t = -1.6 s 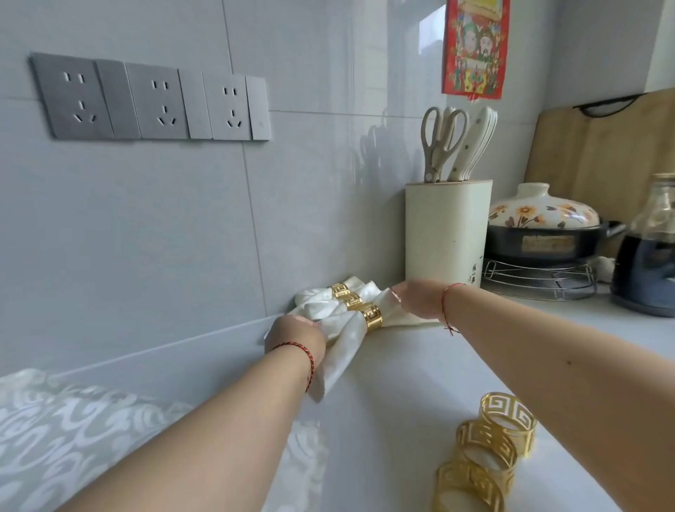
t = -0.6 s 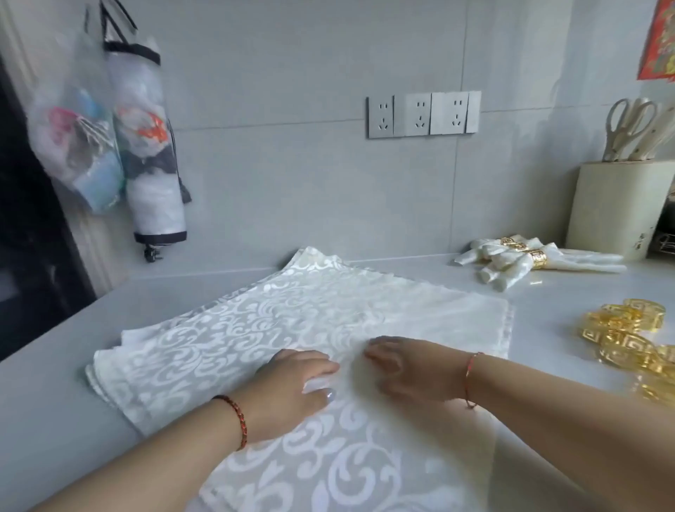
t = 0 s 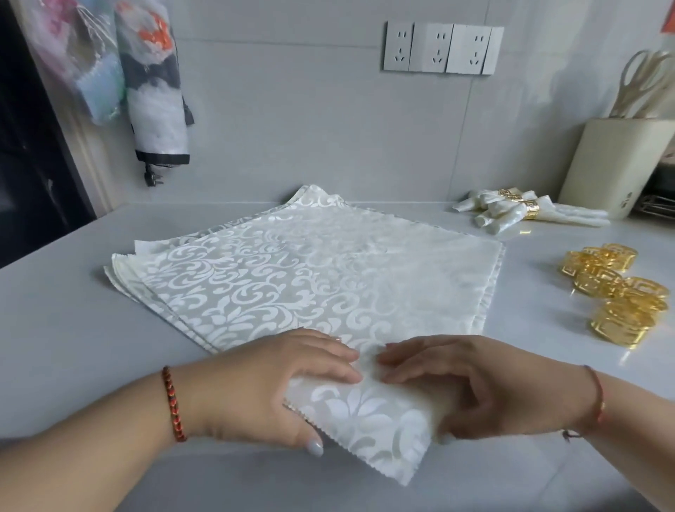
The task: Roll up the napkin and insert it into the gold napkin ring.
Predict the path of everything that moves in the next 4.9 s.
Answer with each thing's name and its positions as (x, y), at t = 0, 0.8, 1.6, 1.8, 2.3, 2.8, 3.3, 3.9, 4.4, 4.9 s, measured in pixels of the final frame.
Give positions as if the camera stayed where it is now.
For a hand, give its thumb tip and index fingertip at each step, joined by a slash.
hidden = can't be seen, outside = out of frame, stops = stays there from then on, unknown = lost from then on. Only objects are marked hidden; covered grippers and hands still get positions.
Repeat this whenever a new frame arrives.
white patterned napkin: (316, 290) (326, 282) (336, 298) (325, 291) (322, 293) (331, 291) (337, 293) stops
left hand: (331, 442)/(371, 370) (337, 367)/(316, 368) (301, 249)/(284, 257) (305, 241)/(298, 243) (313, 230)/(299, 232) (323, 229)/(312, 232) (312, 228)/(322, 225) (330, 228)/(321, 231) (318, 234)/(325, 233) (331, 239)/(327, 235)
right hand: (435, 426)/(379, 372) (416, 346)/(424, 361) (370, 243)/(380, 254) (358, 241)/(368, 247) (359, 227)/(367, 230) (351, 226)/(363, 228) (357, 219)/(347, 218) (341, 232)/(349, 229) (352, 232)/(349, 230) (343, 240)/(345, 230)

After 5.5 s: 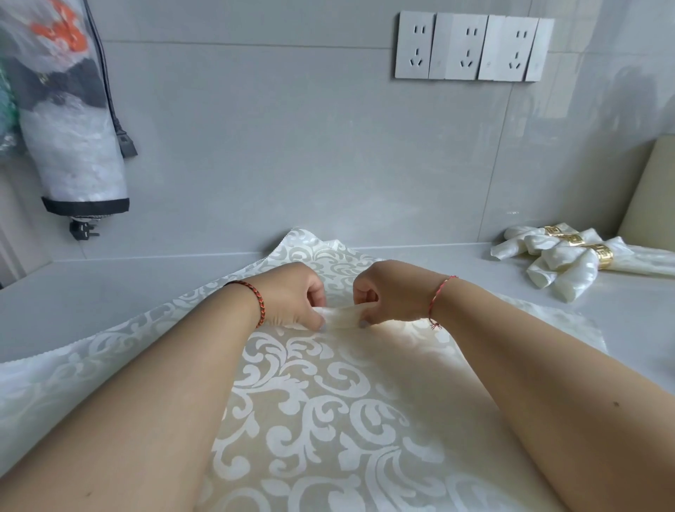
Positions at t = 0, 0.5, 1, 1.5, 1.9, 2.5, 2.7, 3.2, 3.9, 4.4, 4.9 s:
white patterned napkin: (343, 422) (344, 426) (346, 422) (344, 429) (336, 430) (346, 434) (349, 441) (355, 430) (362, 460) (355, 451) (362, 479)
left hand: (325, 325)/(323, 316) (330, 332)/(320, 335) (324, 346)/(319, 330) (319, 344)/(319, 343) (320, 358)/(306, 363) (305, 370)/(313, 375) (305, 383)/(298, 380) (322, 389)/(315, 371) (311, 409)/(310, 427) (310, 429)/(306, 416) (311, 456)/(298, 460)
right hand: (358, 322)/(361, 309) (370, 330)/(371, 331) (370, 345)/(368, 332) (386, 325)/(364, 328) (384, 350)/(386, 351) (409, 352)/(392, 355) (411, 361)/(401, 367) (403, 380)/(395, 361) (414, 417)/(415, 409) (414, 407)/(407, 395) (426, 450)/(428, 444)

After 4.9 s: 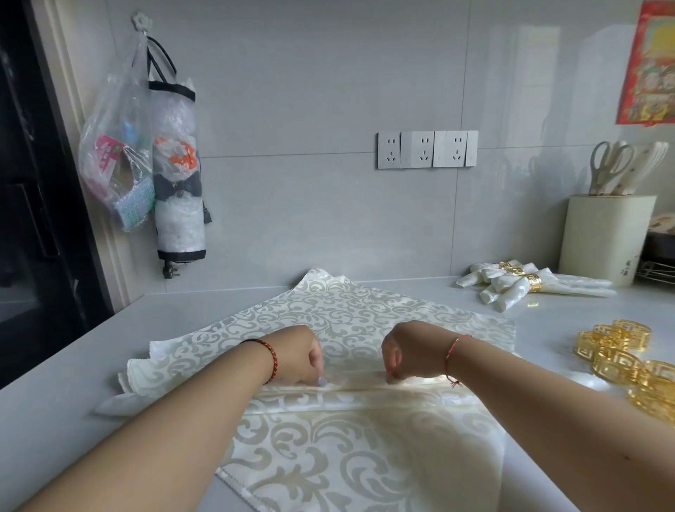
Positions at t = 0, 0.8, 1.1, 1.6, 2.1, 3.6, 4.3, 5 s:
white patterned napkin: (353, 391) (355, 406) (357, 410) (322, 408) (308, 411) (362, 439) (407, 428) (436, 440)
left hand: (327, 378)/(320, 380) (303, 397)/(325, 397) (325, 421)/(357, 394) (298, 391)/(308, 401) (292, 416)/(280, 411) (326, 419)/(315, 423) (369, 413)/(371, 422) (402, 486)/(404, 458)
right hand: (388, 377)/(389, 374) (417, 383)/(386, 387) (404, 414)/(362, 383) (336, 403)/(357, 422) (323, 411)/(339, 405) (339, 407)/(353, 426) (430, 419)/(435, 423) (416, 430)/(431, 433)

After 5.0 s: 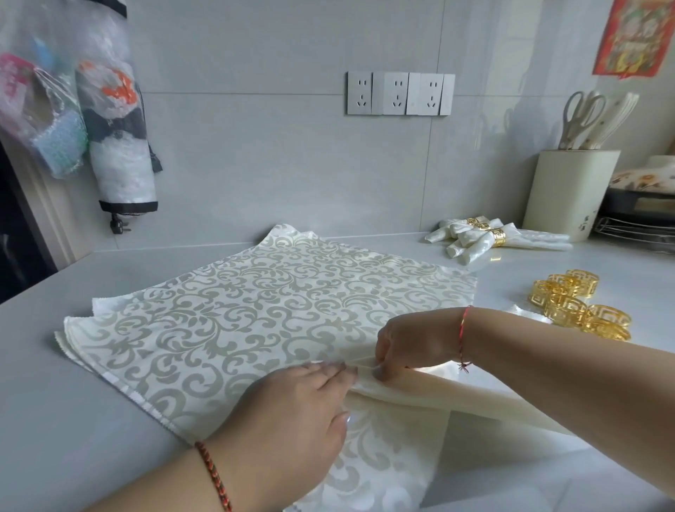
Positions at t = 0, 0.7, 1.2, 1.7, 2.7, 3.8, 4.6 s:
white patterned napkin: (390, 382) (407, 379) (404, 375) (408, 388) (367, 390) (404, 376) (352, 339)
gold napkin ring: (587, 360) (587, 360) (587, 360) (587, 360) (587, 360) (587, 360) (560, 319)
left hand: (353, 425)/(358, 400) (359, 439)/(356, 421) (347, 434)/(351, 424) (323, 371)/(367, 372) (366, 385)/(360, 366) (391, 368)/(424, 365) (336, 338)/(369, 320)
right hand: (372, 375)/(386, 376) (411, 360)/(423, 352) (438, 335)/(434, 332) (429, 363)/(421, 353) (373, 370)/(369, 358) (481, 313)/(487, 314) (543, 344)/(531, 305)

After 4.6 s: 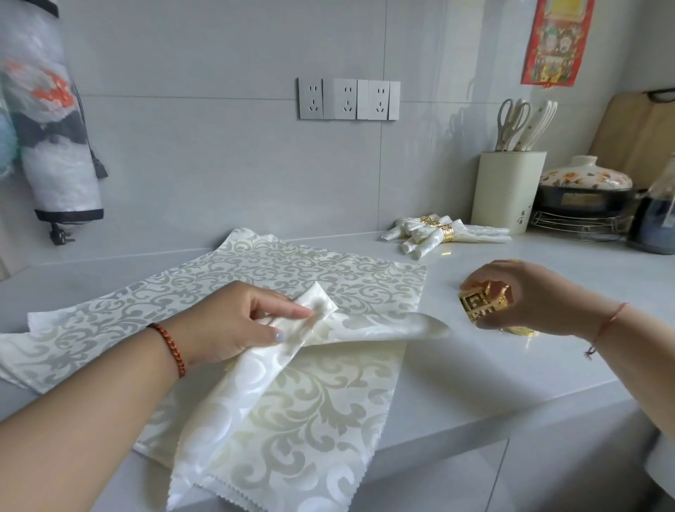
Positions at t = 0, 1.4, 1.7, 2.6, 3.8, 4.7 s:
white patterned napkin: (301, 333) (252, 357) (253, 366) (246, 397) (263, 304) (259, 313)
gold napkin ring: (485, 301) (331, 340) (314, 342) (303, 356) (289, 280) (274, 296)
left hand: (286, 333)/(315, 313) (255, 353)/(286, 327) (255, 361)/(286, 340) (251, 389)/(297, 370) (260, 303)/(248, 289) (280, 297)/(260, 290)
right hand: (476, 325)/(463, 290) (328, 365)/(323, 320) (309, 367)/(319, 332) (308, 380)/(297, 332) (292, 272)/(299, 293) (304, 276)/(318, 291)

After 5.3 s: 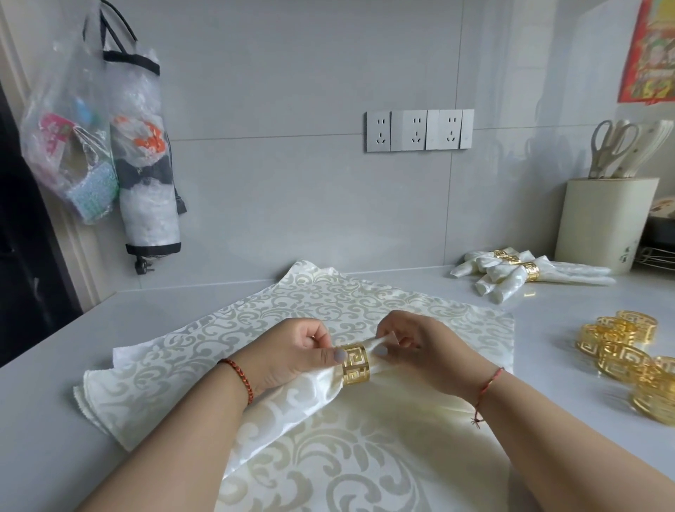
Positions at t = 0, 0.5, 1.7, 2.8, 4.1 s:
white patterned napkin: (332, 378) (338, 374) (358, 349) (538, 278) (543, 284)
gold napkin ring: (354, 364) (363, 361) (384, 335) (558, 268) (553, 279)
left hand: (354, 356)/(328, 354) (346, 345)/(334, 357) (346, 354)/(335, 328) (526, 275)/(526, 267) (398, 316)/(380, 309)
right hand: (377, 348)/(380, 344) (386, 346)/(390, 342) (408, 330)/(419, 297) (588, 265)/(565, 254) (431, 314)/(425, 299)

